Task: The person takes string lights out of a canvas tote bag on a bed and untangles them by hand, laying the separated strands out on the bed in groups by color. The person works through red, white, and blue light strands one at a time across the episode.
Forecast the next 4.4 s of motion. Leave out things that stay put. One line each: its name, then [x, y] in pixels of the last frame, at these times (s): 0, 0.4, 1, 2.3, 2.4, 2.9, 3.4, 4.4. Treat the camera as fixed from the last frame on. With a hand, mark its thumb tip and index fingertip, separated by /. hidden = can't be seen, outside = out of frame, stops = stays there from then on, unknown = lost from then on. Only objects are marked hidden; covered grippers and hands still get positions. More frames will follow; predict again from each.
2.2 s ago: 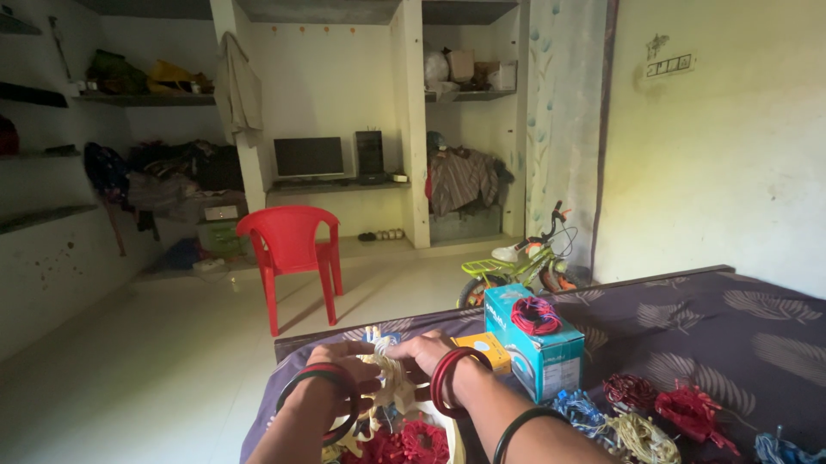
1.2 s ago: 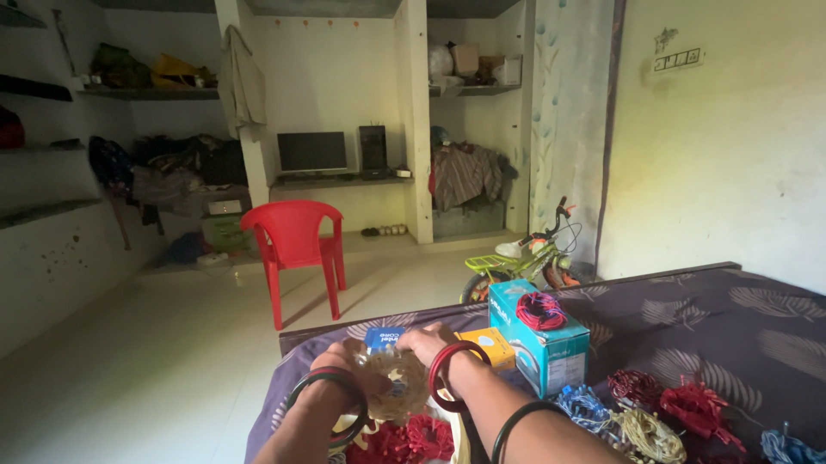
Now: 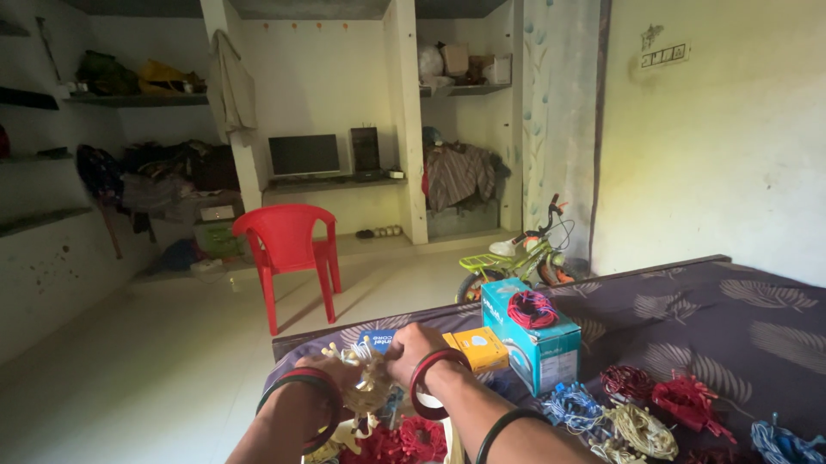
left hand: [365, 375]/[354, 377] [362, 373]/[353, 373] [351, 373]/[347, 371] [360, 377]/[350, 371] [359, 385]/[350, 374] [347, 416]/[349, 387] [347, 427]/[356, 391] [358, 408]/[364, 380]
right hand: [391, 367]/[389, 361] [388, 364]/[384, 363] [382, 379]/[387, 367] [379, 354]/[383, 365] [383, 368]/[380, 370] [377, 376]/[378, 364] [394, 378]/[387, 368] [412, 390]/[405, 371]

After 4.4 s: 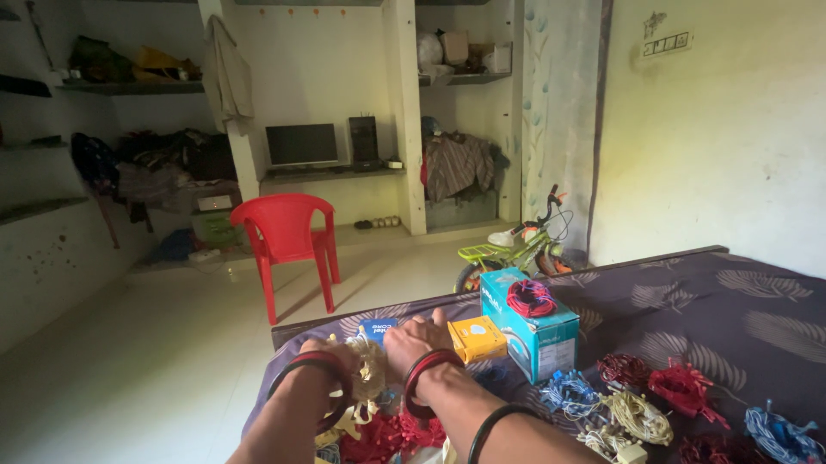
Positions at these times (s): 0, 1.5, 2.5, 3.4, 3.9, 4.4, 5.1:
cream-white string light bundle: [363, 369] [379, 398] [372, 380] [384, 371] [384, 362] [378, 362] [372, 404]
left hand: [358, 393]/[363, 366] [369, 385]/[375, 368] [361, 360]/[367, 342] [360, 333]/[352, 330] [378, 345]/[361, 336] [366, 353]/[352, 326] [359, 403]/[355, 372]
right hand: [412, 377]/[404, 357] [373, 346]/[381, 337] [405, 310]/[404, 320] [384, 329]/[389, 339] [397, 328]/[393, 336] [394, 324]/[387, 334] [404, 327]/[401, 333]

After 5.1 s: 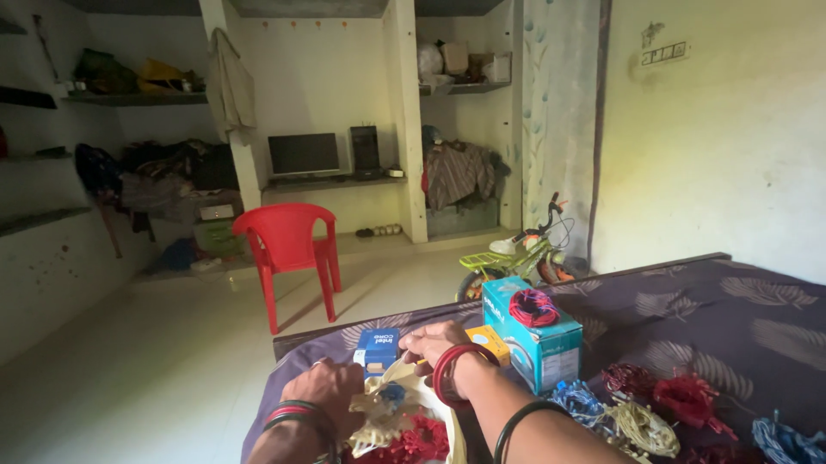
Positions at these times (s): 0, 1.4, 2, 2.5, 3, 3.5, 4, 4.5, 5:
cream-white string light bundle: [374, 420] [393, 422] [379, 432] [384, 443] [368, 412] [361, 404] stops
left hand: [361, 419]/[357, 387] [377, 413]/[391, 394] [373, 415]/[384, 403] [374, 448]/[388, 415] [357, 389]/[334, 380] [350, 392]/[305, 375] [358, 390]/[329, 385] [367, 391]/[364, 406] [347, 407]/[353, 400]
right hand: [406, 341]/[403, 348] [421, 399]/[398, 397] [424, 440]/[404, 427] [405, 379]/[403, 376] [375, 361]/[390, 369] [371, 397]/[380, 377] [375, 400]/[388, 380] [388, 380]/[393, 374] [386, 395]/[383, 391]

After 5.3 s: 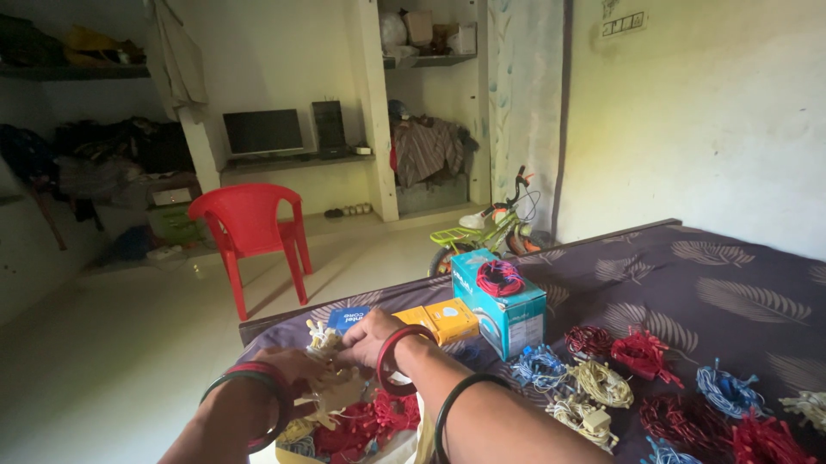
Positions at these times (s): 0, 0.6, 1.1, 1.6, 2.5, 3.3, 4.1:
cream-white string light bundle: [329, 374] [334, 369] [341, 360] [344, 358] [354, 393] [331, 361] [337, 334]
left hand: [323, 389]/[328, 376] [320, 358]/[324, 360] [330, 357]/[332, 341] [337, 375]/[338, 375] [328, 369]/[315, 376] [309, 347]/[305, 351] [306, 329]/[301, 325]
right hand: [337, 361]/[344, 363] [340, 343]/[342, 346] [331, 346]/[345, 354] [345, 335]/[355, 343] [355, 370]/[371, 374] [337, 305]/[357, 317] [333, 300]/[345, 309]

